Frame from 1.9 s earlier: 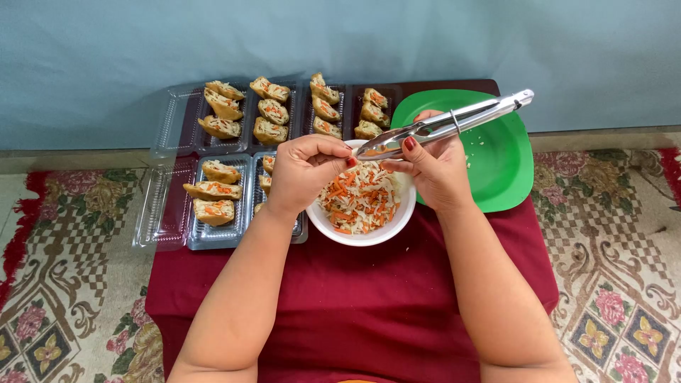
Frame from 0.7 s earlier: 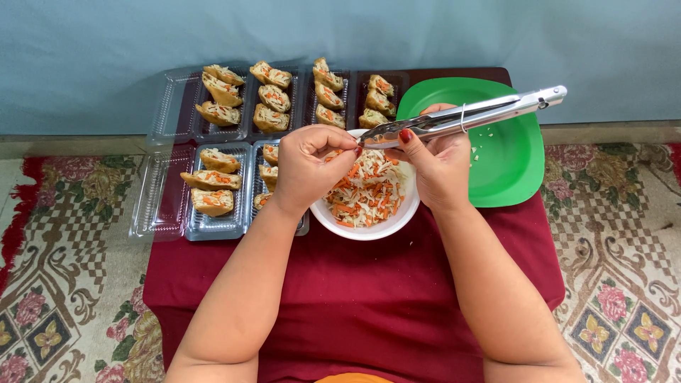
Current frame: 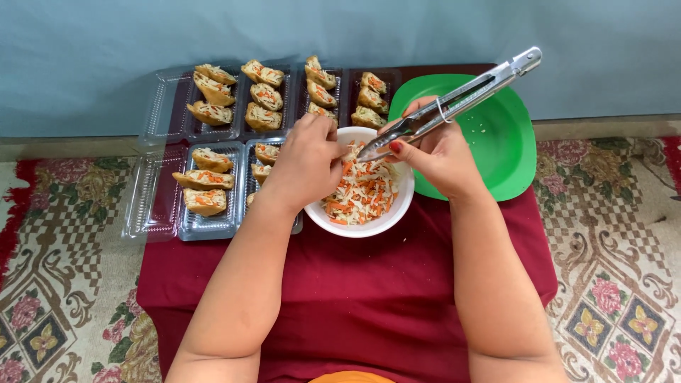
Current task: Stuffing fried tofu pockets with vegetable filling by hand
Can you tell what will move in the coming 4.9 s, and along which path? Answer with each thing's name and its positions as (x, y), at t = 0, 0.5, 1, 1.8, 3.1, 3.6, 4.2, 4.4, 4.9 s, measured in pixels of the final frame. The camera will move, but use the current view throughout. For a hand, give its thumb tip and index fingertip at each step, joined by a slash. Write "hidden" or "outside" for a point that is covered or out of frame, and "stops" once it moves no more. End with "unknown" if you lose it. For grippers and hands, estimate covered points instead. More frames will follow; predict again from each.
metal tongs: (451, 105) (461, 102) (446, 110) (448, 111) (471, 105) (444, 112) (450, 113) (457, 109) (461, 111)
left hand: (337, 154)/(345, 152) (337, 154)/(343, 152) (347, 160)/(354, 139) (351, 152)/(355, 140) (346, 159)/(350, 147) (351, 153)/(352, 135) (353, 153)/(350, 139) (356, 151)/(353, 139) (347, 145)/(346, 132)
right hand: (393, 141)/(408, 112) (406, 131)/(421, 106) (410, 121)/(418, 105) (411, 120)/(418, 105) (411, 123)/(431, 105) (407, 126)/(418, 106) (407, 125)/(420, 107) (410, 123)/(425, 108) (403, 122)/(426, 105)

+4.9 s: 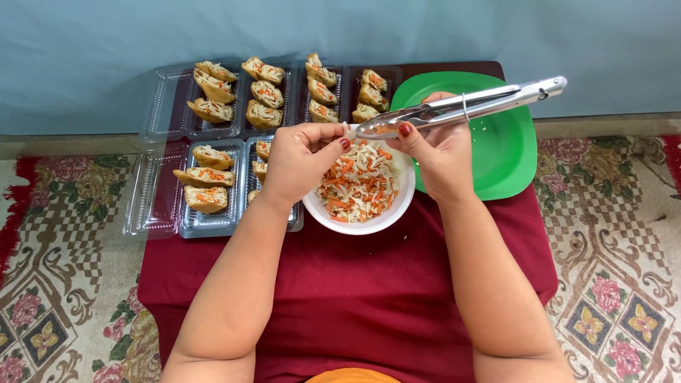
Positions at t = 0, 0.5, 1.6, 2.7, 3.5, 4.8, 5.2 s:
metal tongs: (461, 109) (454, 115) (459, 112) (455, 114) (445, 113) (437, 114) (434, 114)

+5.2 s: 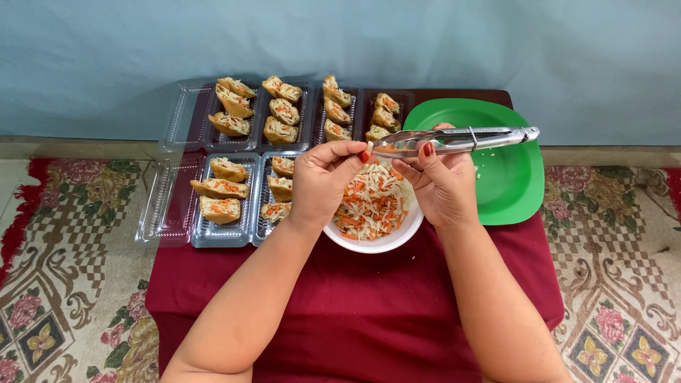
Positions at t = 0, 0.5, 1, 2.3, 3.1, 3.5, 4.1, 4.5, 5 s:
metal tongs: (455, 140) (457, 144) (461, 144) (466, 139) (502, 150) (488, 148) (485, 138) (476, 138) (474, 139)
left hand: (368, 158)/(364, 146) (371, 159)/(368, 151) (371, 162)/(369, 154) (367, 167)/(370, 155) (351, 169)/(357, 157) (371, 169)/(372, 156) (354, 158)/(356, 143) (365, 170)/(365, 151) (366, 173)/(369, 157)
right hand: (428, 144)/(439, 127) (427, 145)/(439, 132) (430, 149)/(445, 134) (430, 147)/(445, 131) (426, 155)/(459, 139) (416, 159)/(445, 143) (425, 153)/(446, 134) (424, 151)/(442, 132) (421, 152)/(438, 134)

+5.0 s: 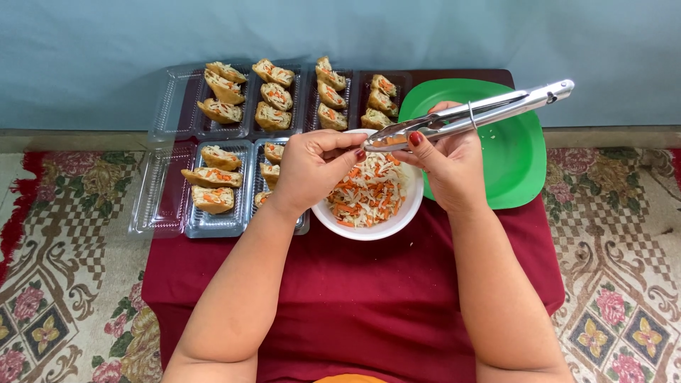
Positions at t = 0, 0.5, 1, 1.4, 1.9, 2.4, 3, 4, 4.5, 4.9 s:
metal tongs: (469, 116) (470, 116) (471, 116) (471, 115) (468, 114) (474, 114) (506, 106) (503, 106) (498, 104) (480, 106)
left hand: (359, 155)/(362, 138) (360, 151)/(364, 135) (356, 155)/(362, 141) (355, 161)/(360, 148) (349, 161)/(360, 154) (356, 208)/(369, 169) (359, 181)/(374, 163) (357, 190)/(353, 191) (353, 186)/(364, 174) (348, 139)/(362, 139)
right hand: (415, 131)/(432, 113) (415, 129)/(434, 113) (410, 131)/(432, 115) (409, 135)/(432, 114) (413, 151)/(426, 116) (404, 147)/(428, 117) (437, 122)/(463, 103) (435, 117)/(460, 101) (432, 116)/(457, 100) (413, 131)/(438, 106)

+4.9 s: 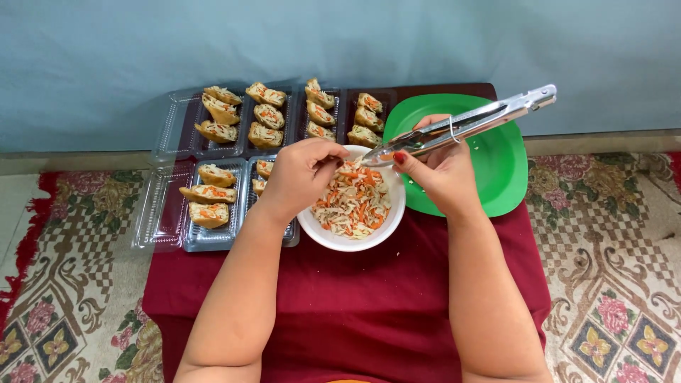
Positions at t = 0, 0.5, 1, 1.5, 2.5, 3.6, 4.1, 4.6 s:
left hand: (336, 160)/(348, 159) (352, 178)/(357, 173) (348, 200)/(349, 198) (345, 194)/(350, 186) (347, 168)/(349, 160) (343, 172)/(348, 168) (344, 164)/(347, 158) (346, 163)/(350, 157)
right hand: (397, 151)/(420, 127) (407, 158)/(424, 132) (414, 170)/(428, 142) (406, 167)/(420, 139) (405, 148)/(426, 126) (399, 146)/(422, 125) stops

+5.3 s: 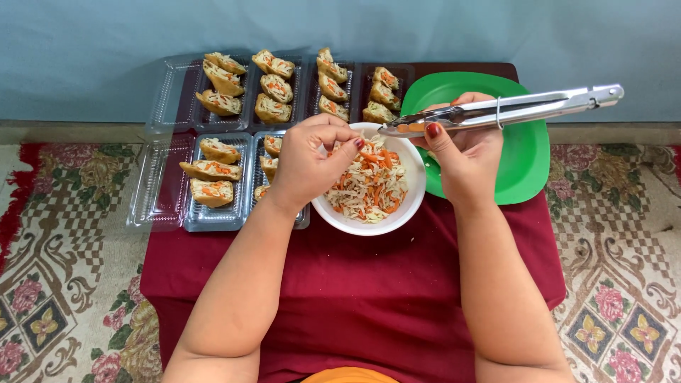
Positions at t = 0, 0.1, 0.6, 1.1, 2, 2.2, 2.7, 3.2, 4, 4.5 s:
metal tongs: (499, 112) (495, 110) (491, 109) (490, 105) (488, 105) (486, 108) (489, 108) (477, 109) (465, 95) (474, 110)
left hand: (358, 146)/(364, 141) (357, 146)/(361, 145) (346, 152)/(355, 148) (345, 156)/(358, 146) (354, 169)/(356, 167) (342, 195)/(347, 189) (350, 169)/(348, 170) (358, 147)/(362, 129) (355, 132)/(351, 115) (358, 139)/(355, 126)
right hand: (435, 121)/(458, 106) (431, 124)/(455, 104) (424, 131)/(448, 108) (425, 130)/(446, 108) (428, 143)/(441, 116) (427, 142)/(438, 118) (431, 137)/(443, 114) (425, 121)/(439, 108) (419, 101)/(430, 91) (414, 115)/(435, 105)

